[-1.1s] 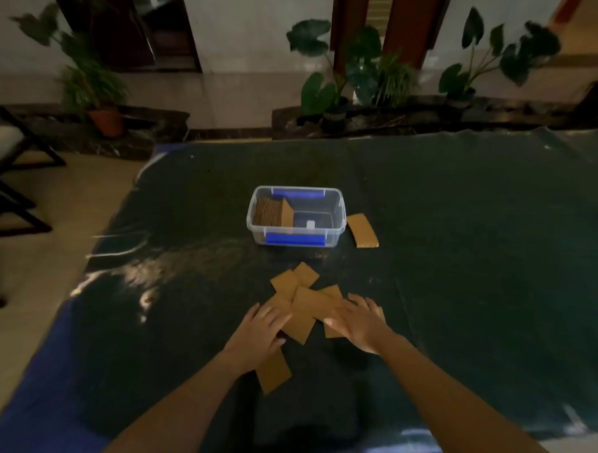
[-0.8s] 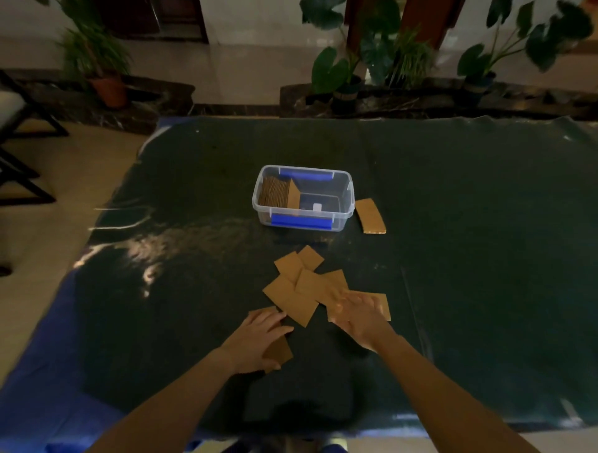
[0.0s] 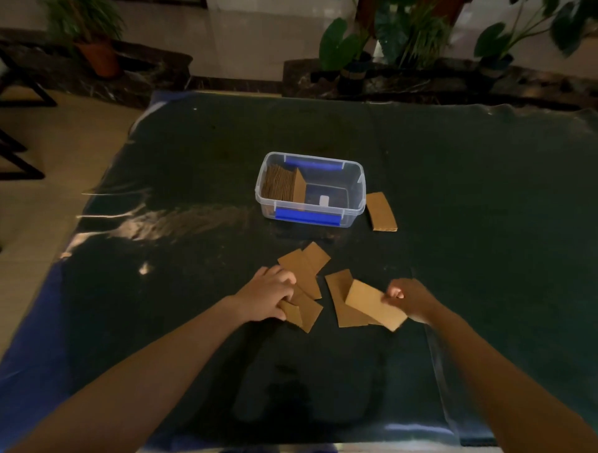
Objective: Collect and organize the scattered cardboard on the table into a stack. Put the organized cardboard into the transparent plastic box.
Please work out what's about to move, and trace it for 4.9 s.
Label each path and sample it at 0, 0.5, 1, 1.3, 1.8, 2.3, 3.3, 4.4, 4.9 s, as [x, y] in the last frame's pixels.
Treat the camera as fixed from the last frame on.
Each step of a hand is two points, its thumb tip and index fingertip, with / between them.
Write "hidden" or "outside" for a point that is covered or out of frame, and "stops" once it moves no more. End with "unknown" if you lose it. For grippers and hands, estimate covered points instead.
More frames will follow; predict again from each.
brown cardboard piece: [290, 311] [289, 294] [296, 260] [302, 261] [304, 269] hidden hidden hidden hidden
brown cardboard piece: [375, 305] [382, 303] [390, 282] [340, 286] [353, 278] hidden hidden hidden hidden
brown cardboard piece: [307, 311] [307, 298] hidden hidden hidden hidden hidden hidden hidden
brown cardboard piece: [372, 320] [390, 324] [368, 276] hidden hidden hidden hidden hidden hidden
brown cardboard piece: [300, 272] [300, 272] [300, 272] [300, 272] [326, 269] hidden hidden hidden hidden
stack of cardboard pieces: hidden hidden hidden hidden hidden [378, 245] [395, 217] [314, 261] [310, 258]
left hand: [287, 315]/[288, 303] [284, 299]/[285, 283] [297, 268]/[287, 246] [303, 269]/[291, 248] [312, 265]/[294, 252] [376, 226]/[375, 225] [402, 213]/[395, 210] [310, 278]/[291, 231] [308, 274]/[294, 234]
right hand: [383, 302]/[389, 300] [388, 320]/[393, 311] [392, 290]/[398, 294] [338, 292]/[347, 298] [353, 279]/[366, 278] [379, 243]/[398, 233] [397, 218]/[392, 221] [326, 269]/[330, 238] [325, 245]/[323, 239]

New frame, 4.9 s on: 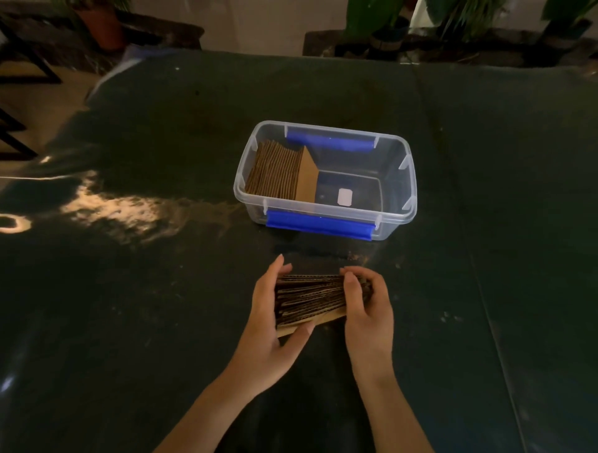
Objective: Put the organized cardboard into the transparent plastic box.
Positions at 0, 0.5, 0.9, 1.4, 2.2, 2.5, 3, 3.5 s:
stack of cardboard pieces: [316, 301] [322, 304] [325, 300] [326, 296] [372, 147] [381, 151] [377, 179] [384, 179]
left hand: [311, 327]/[288, 260] [295, 325]/[296, 279] [310, 330]/[299, 270] [299, 327]/[297, 285] [372, 180]/[376, 130] [386, 186]/[384, 148] [407, 191]/[390, 183] [403, 199]/[385, 184]
right hand: [344, 278]/[339, 266] [351, 318]/[346, 277] [359, 309]/[353, 270] [359, 303]/[353, 273] [386, 153]/[378, 150] [385, 151]/[384, 153] [379, 172]/[376, 169] [385, 166]/[374, 152]

